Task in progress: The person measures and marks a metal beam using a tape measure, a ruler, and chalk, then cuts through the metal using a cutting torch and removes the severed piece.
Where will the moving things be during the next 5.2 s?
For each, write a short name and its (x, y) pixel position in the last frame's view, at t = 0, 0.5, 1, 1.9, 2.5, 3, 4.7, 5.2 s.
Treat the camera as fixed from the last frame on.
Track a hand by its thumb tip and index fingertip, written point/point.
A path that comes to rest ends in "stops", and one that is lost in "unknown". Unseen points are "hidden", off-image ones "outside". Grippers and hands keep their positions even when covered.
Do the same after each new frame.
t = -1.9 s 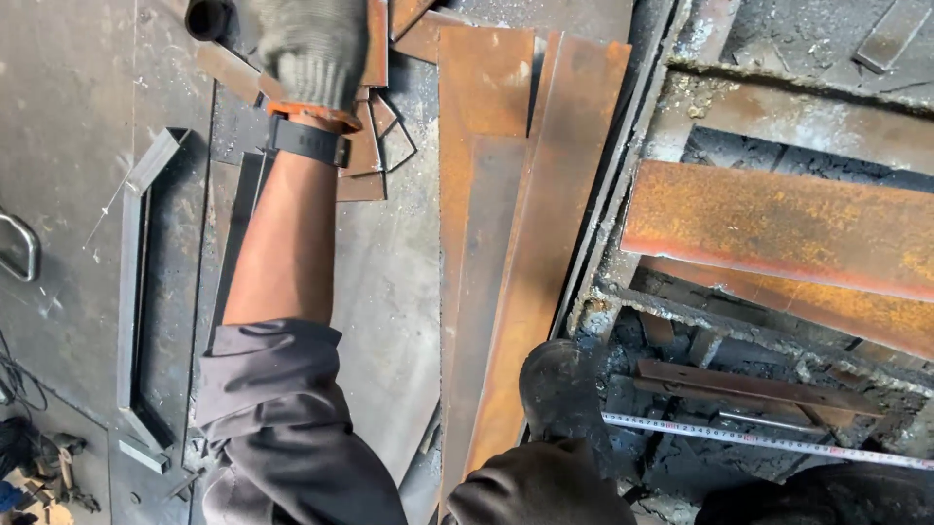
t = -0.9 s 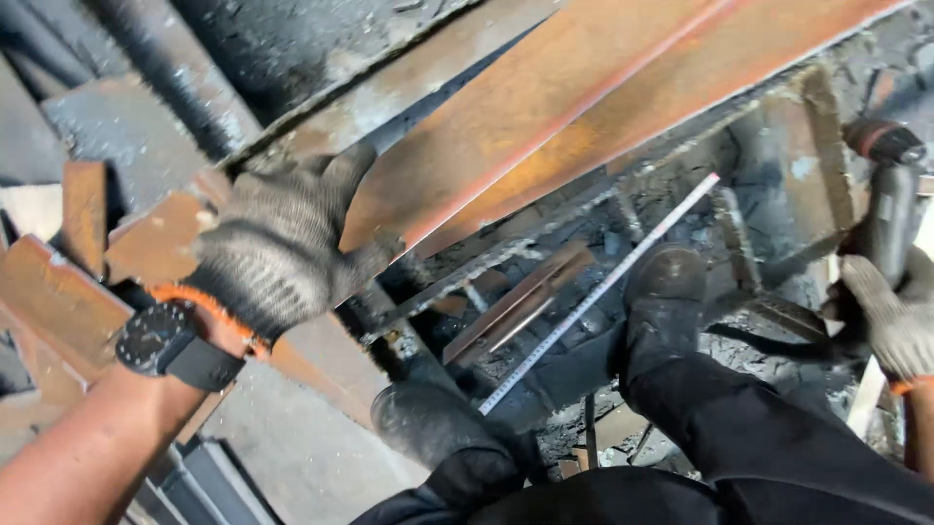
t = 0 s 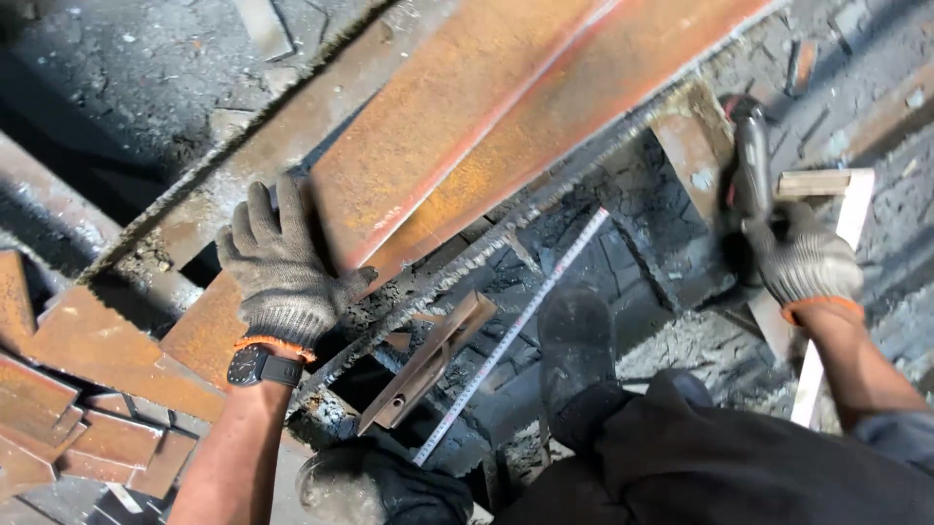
rusty flat steel bar: (445, 117) (473, 167) (518, 172) (374, 185) (279, 242) stops
white tape measure strip: (511, 335) (511, 335) (511, 335) (511, 335) (497, 355) (467, 308) (284, 244) (277, 236)
cutting torch: (752, 168) (675, 320) (675, 320) (675, 320) (675, 320) (675, 320) hidden hidden
left hand: (370, 282)/(285, 178) (380, 302)/(312, 197) (350, 255)/(353, 186) (336, 347)/(258, 273) (481, 398)/(474, 381) (457, 377)/(451, 369) (258, 343)/(246, 334) (264, 328)/(247, 318)
right hand: (754, 217)/(779, 214) (499, 163)/(425, 122) (577, 161)/(546, 113) (381, 161)/(318, 176) (622, 251)/(628, 221) (790, 237)/(792, 225) unknown

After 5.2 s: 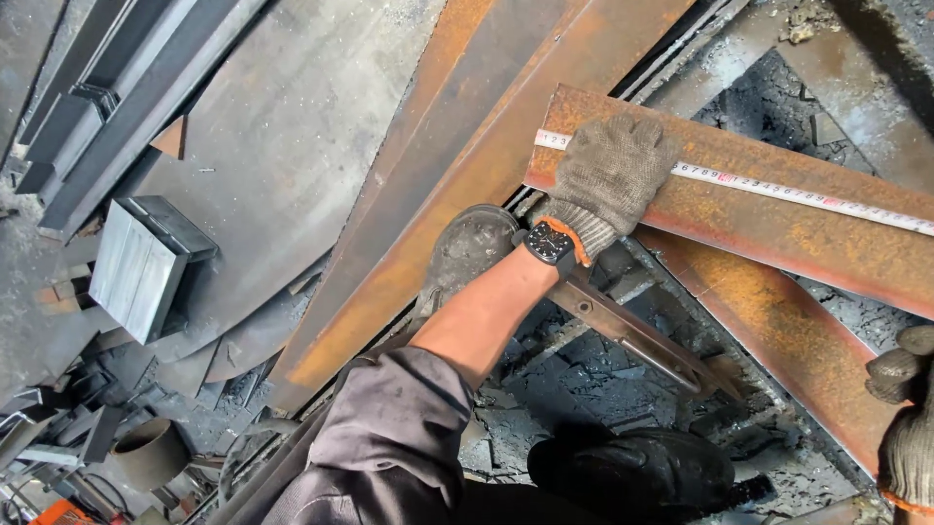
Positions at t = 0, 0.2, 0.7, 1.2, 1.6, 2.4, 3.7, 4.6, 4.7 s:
white tape measure strip: (788, 194) (775, 200) (763, 193) (760, 195) (767, 206) (768, 200) (807, 199) (828, 210) (825, 210)
white chalk stick: hidden hidden hidden hidden (881, 243) (848, 266) (799, 239) (800, 225) (799, 225)

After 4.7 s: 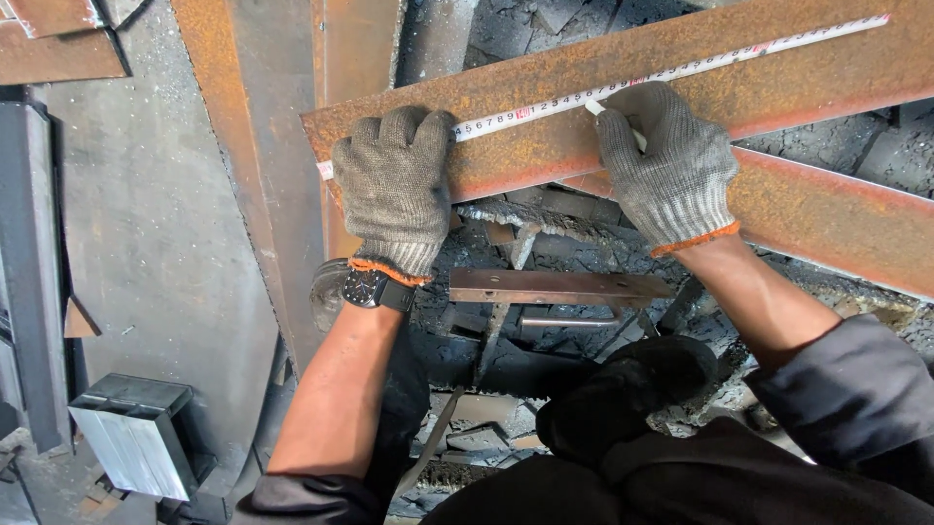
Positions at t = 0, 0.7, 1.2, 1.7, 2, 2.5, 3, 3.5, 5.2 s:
white tape measure strip: (598, 95) (597, 94) (600, 93) (620, 93) (566, 22) (669, 87) (814, 223) (759, 91) (813, 73)
white chalk stick: (601, 112) (600, 114) (597, 112) (676, 231) (791, 231) (845, 267) outside outside outside
left hand: (435, 153)/(442, 119) (433, 150)/(441, 116) (434, 148)/(440, 117) (445, 141)/(435, 128) (616, 151)/(602, 166) (791, 211)/(771, 214) (786, 261)/(812, 193) (661, 135)/(655, 118) (693, 88)/(687, 82)
right hand: (605, 116)/(614, 109) (605, 119)/(617, 114) (597, 113)/(608, 109) (693, 242)/(692, 228) (805, 247)/(787, 218) (830, 260)/(825, 244) outside outside outside

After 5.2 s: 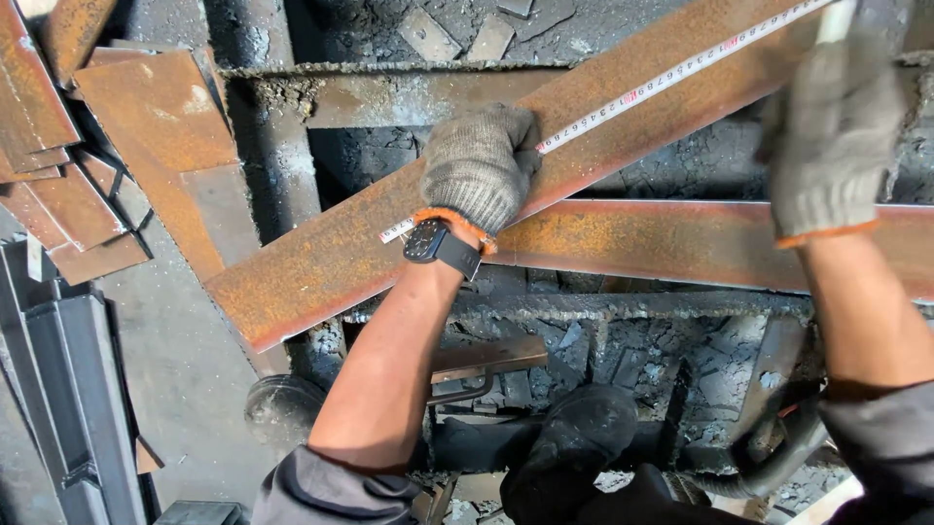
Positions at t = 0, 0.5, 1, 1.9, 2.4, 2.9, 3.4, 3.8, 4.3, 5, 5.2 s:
white tape measure strip: (613, 108) (594, 114) (586, 123) (588, 130) (589, 123) (589, 124) (585, 122) (585, 124) (591, 127) (900, 281) (875, 371)
white chalk stick: (835, 25) (595, 140) (600, 140) (614, 156) (604, 141) (599, 139) (602, 136) (600, 139) (648, 198) (767, 338) (799, 383)
left hand: (530, 151)/(524, 149) (536, 141)/(530, 136) (541, 143)/(536, 134) (540, 151)/(536, 139) (544, 145)/(538, 135) (541, 145)/(537, 139) (540, 141)/(535, 136) (543, 143)/(536, 133) (541, 149)/(534, 142) (708, 336)/(708, 330) (735, 369)/(741, 350)
right hand: (816, 46)/(795, 55) (601, 139)/(621, 142) (607, 140)/(622, 142) (621, 153)/(636, 156) (615, 144)/(623, 144) (605, 142)/(616, 139) (609, 142)/(622, 142) (605, 142)/(614, 140) (672, 203)/(687, 204) (756, 329)/(748, 328) (779, 370)/(777, 369)

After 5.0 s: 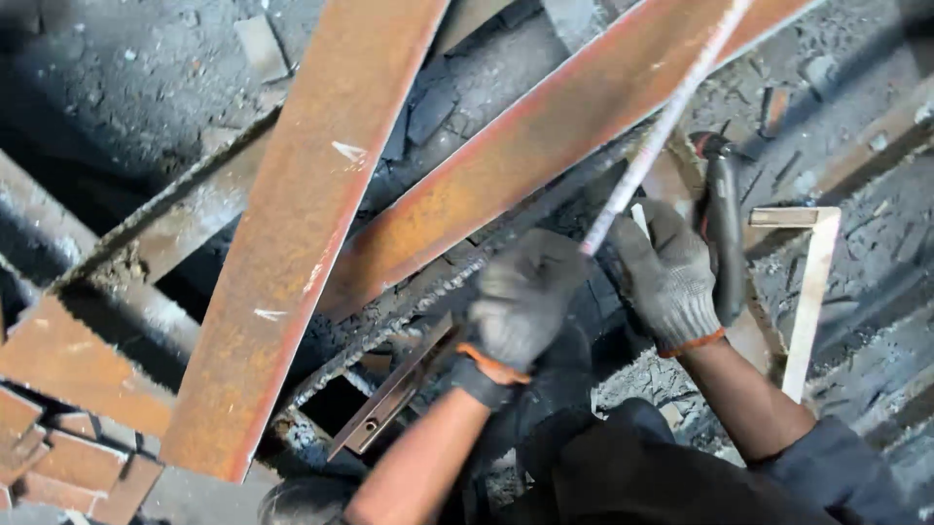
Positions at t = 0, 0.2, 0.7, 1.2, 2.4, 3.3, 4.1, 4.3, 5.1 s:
white tape measure strip: (664, 124) (739, 205) (690, 319) stops
steel L-shaped square ruler: (814, 284) (814, 284) (810, 276) (707, 146) (462, 233) (454, 231) (452, 244) (437, 253) (352, 412)
white chalk stick: (641, 223) (715, 245) hidden hidden (537, 144) (395, 125) (552, 250) (553, 236) (416, 317)
left hand: (559, 255)/(556, 250) (608, 270)/(605, 251) (376, 229)/(363, 201) (389, 275)/(337, 209) (361, 141)/(321, 128) (366, 139)/(324, 126) (369, 144)/(332, 131) (347, 152)/(324, 148) (252, 288)/(233, 273)
right hand: (623, 222)/(625, 222) (688, 242)/(694, 242) (789, 281)/(813, 278) (693, 287)/(717, 260) (529, 172)/(532, 164) (416, 140)/(416, 119) (579, 244)/(579, 231) (577, 260)/(568, 229) (431, 329)/(432, 308)

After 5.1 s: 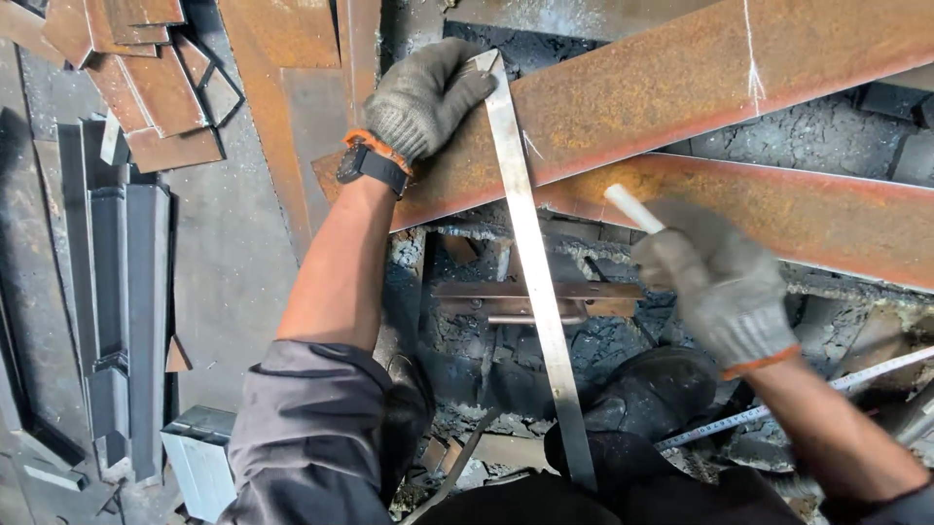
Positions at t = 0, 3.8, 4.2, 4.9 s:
steel L-shaped square ruler: (530, 248) (438, 230) (489, 228) (561, 234)
white chalk stick: (636, 210) (839, 327) (836, 345) hidden
rusty metal cutting guide with handle: (537, 298) (796, 343) (797, 340) hidden
left hand: (489, 76)/(471, 51) (364, 71)/(355, 75) (437, 86)/(424, 81) (504, 76)/(496, 47)
right hand: (656, 229)/(649, 214) (879, 348)/(862, 351) (882, 367)/(877, 368) unknown

